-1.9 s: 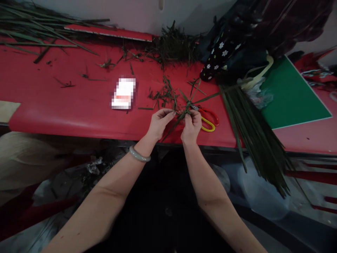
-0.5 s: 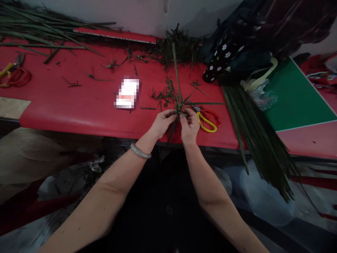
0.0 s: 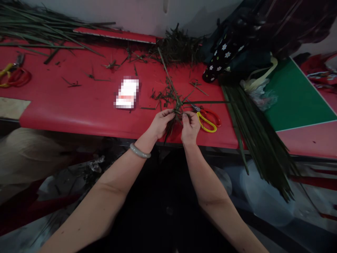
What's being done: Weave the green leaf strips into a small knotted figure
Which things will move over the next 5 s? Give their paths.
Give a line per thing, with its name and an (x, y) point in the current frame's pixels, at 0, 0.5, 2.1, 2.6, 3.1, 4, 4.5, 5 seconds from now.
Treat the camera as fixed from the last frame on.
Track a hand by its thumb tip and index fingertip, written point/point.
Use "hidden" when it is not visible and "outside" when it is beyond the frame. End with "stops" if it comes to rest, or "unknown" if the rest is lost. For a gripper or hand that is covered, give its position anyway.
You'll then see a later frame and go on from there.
green woven leaf-strip figure: (178, 111) (173, 108) (173, 107) (174, 106) (174, 107) (178, 110) (175, 111) (175, 112)
left hand: (176, 115)/(176, 112) (171, 111)/(169, 109) (171, 111)/(169, 109) (172, 110)/(170, 110) (171, 110)/(170, 109) (176, 114)/(174, 112) stops
right hand: (184, 115)/(184, 113) (178, 117)/(175, 112) unknown

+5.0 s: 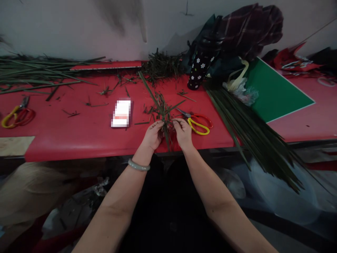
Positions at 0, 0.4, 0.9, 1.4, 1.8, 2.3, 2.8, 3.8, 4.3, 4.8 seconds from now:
left hand: (164, 123)/(163, 124) (162, 121)/(160, 123) (167, 123)/(164, 124) (163, 122)/(162, 122) (161, 121)/(160, 121) (160, 119)/(161, 118) (159, 118)/(160, 118) (162, 126)/(163, 124) (166, 125)/(168, 124) (170, 130)/(169, 129)
right hand: (174, 122)/(171, 121) (166, 127)/(172, 121) (172, 124)/(170, 126) (178, 121)/(178, 118) (169, 124)/(167, 124) (166, 127)/(164, 126) (165, 128)/(164, 129) (172, 122)/(171, 122) (169, 125)/(168, 125) (164, 124)/(170, 130)

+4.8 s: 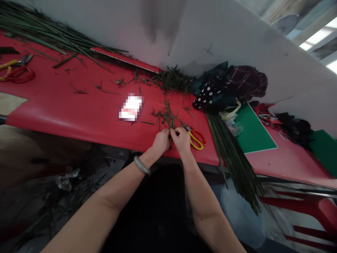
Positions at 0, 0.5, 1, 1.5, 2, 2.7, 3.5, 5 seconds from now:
left hand: (173, 136)/(173, 135) (171, 134)/(171, 129) (169, 132)/(169, 128) (168, 132)/(168, 130) (169, 130)/(167, 127) (169, 131)/(168, 129) (171, 132)/(171, 131) (173, 134)/(174, 131)
right hand: (172, 129)/(174, 137) (170, 129)/(171, 134) (176, 130)/(174, 132) (172, 129)/(170, 129) (177, 131)/(178, 131) (171, 135)/(171, 137) (172, 136)/(173, 139) (175, 133)/(176, 132)

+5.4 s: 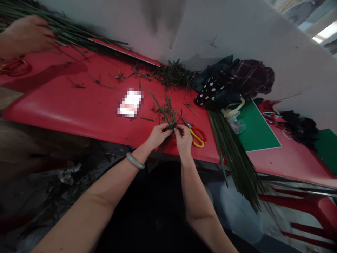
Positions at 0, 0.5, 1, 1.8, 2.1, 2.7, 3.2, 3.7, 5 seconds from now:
right hand: (176, 129)/(176, 128) (174, 129)/(174, 129) (174, 129)/(176, 122) (180, 126)/(177, 125) (175, 125)/(171, 124) (179, 121)/(176, 120) (179, 123)/(177, 122) (181, 123)/(184, 116) (177, 125)/(176, 127)

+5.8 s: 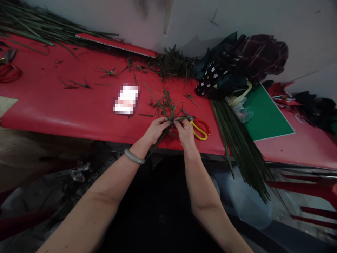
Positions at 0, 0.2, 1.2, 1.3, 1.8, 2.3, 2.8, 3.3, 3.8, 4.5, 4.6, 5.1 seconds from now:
green woven leaf-strip figure: (172, 122) (174, 126) (174, 126) (173, 126) (168, 119) (168, 117) (169, 119) (172, 122) (174, 123) (173, 121) (173, 121) (179, 122)
left hand: (172, 123)/(171, 122) (173, 126)/(172, 125) (174, 125)/(172, 127) (175, 127)/(173, 128) (166, 117)/(165, 117) (168, 120)/(169, 117) (169, 120)/(170, 118) (172, 123)/(174, 123) (173, 126)/(175, 127) (169, 122)/(171, 123) (169, 122)/(171, 123) (167, 120)/(168, 120)

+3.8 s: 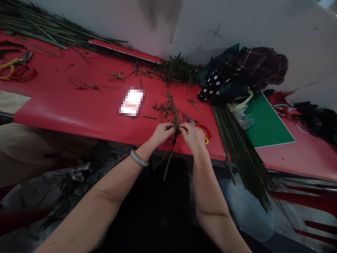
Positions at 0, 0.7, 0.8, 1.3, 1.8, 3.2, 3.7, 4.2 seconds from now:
green woven leaf-strip figure: (176, 126) (175, 124) (175, 124) (182, 126) (187, 125) (174, 123) (174, 120) (175, 125)
left hand: (175, 129)/(178, 130) (172, 125)/(174, 126) (172, 125)/(174, 126) (170, 123)/(170, 123) (166, 119)/(162, 113) (174, 125)/(172, 121) (177, 127)/(174, 125) (175, 124)/(173, 121)
right hand: (180, 128)/(178, 127) (176, 128)/(176, 125) (171, 129)/(172, 125) (181, 128)/(183, 122) (186, 127)/(188, 125) unknown

